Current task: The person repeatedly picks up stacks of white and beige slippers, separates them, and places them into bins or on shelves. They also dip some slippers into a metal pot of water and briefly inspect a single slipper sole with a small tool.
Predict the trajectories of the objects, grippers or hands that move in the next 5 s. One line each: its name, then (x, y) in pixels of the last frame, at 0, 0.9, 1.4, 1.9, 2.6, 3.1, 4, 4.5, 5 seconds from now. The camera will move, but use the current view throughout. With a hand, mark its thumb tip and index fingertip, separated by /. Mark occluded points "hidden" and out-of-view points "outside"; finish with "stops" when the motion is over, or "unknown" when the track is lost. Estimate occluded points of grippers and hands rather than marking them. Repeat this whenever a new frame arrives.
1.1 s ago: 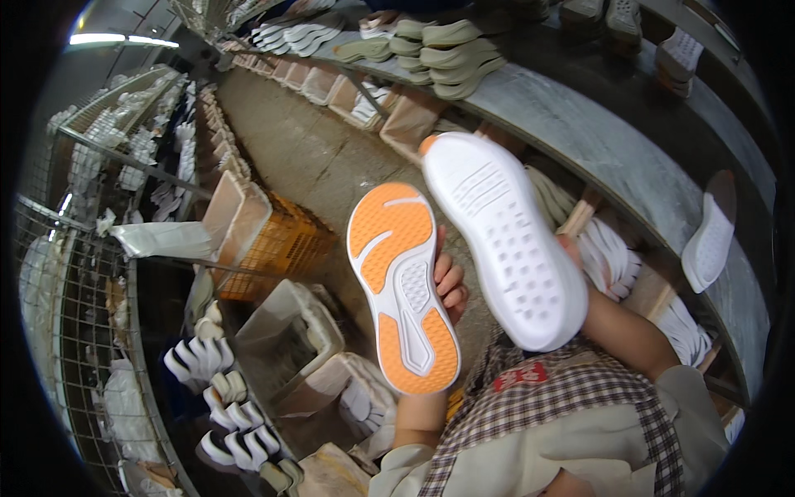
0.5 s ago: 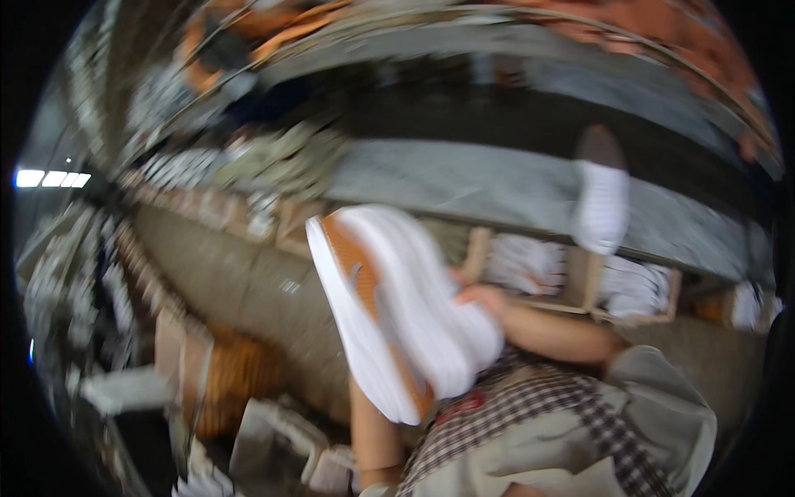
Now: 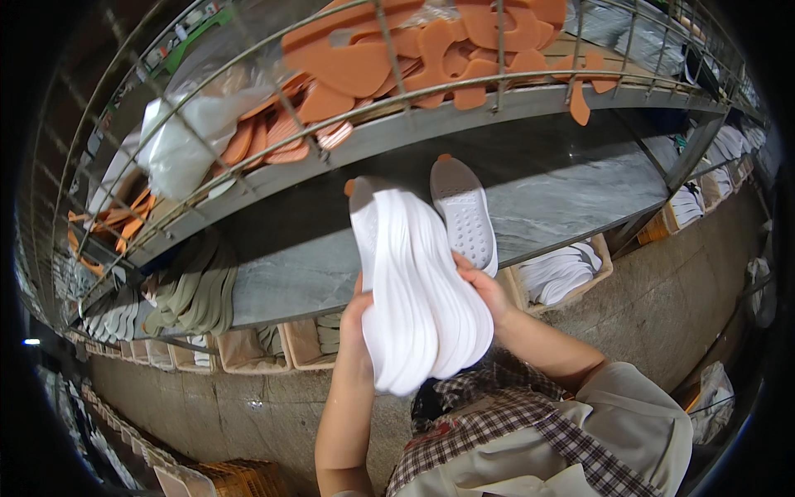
stack of white soles with orange treads: (416, 288) (463, 210) stops
stack of white soles with orange treads: hidden hidden hidden (344, 162) (267, 425) (279, 462) (251, 469) (240, 478) (247, 469)
left hand: (378, 294)/(381, 268) (403, 224)/(389, 213) (346, 460)/(343, 458) (358, 446)/(357, 444) (297, 405)/(295, 389) (310, 442)/(315, 418) (291, 459)/(295, 425) (294, 463)/(284, 438) (297, 463)/(280, 445)
right hand: (456, 272)/(438, 249) (488, 294)/(492, 282) (355, 152)/(362, 146) (356, 168)/(357, 170) (358, 406)/(339, 357) (289, 440)/(272, 396) (297, 433)/(265, 402) (307, 440)/(274, 410) (318, 455)/(282, 410)

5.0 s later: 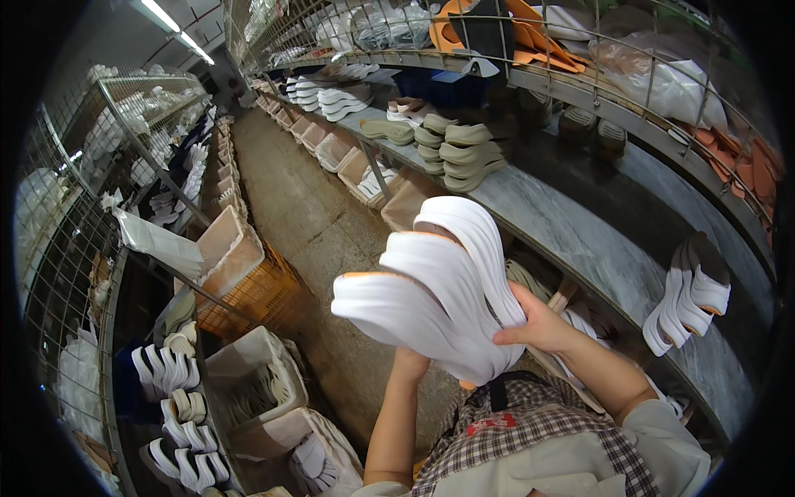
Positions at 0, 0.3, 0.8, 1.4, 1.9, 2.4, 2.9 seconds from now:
stack of white soles with orange treads: (437, 292) (435, 292) (446, 325) (492, 302) (534, 295) (578, 298) (625, 292)
left hand: (429, 328)/(424, 302) (428, 323)/(425, 299) (435, 321)/(455, 313) (409, 347)/(436, 324) (460, 292)/(488, 291) (574, 281)/(571, 259) (629, 271)/(621, 256)
right hand: (493, 340)/(487, 283) (493, 341)/(492, 280) (502, 318)/(484, 303) (536, 320)/(505, 304) (566, 324)/(538, 312) (606, 334)/(582, 312) (618, 323)/(611, 303)

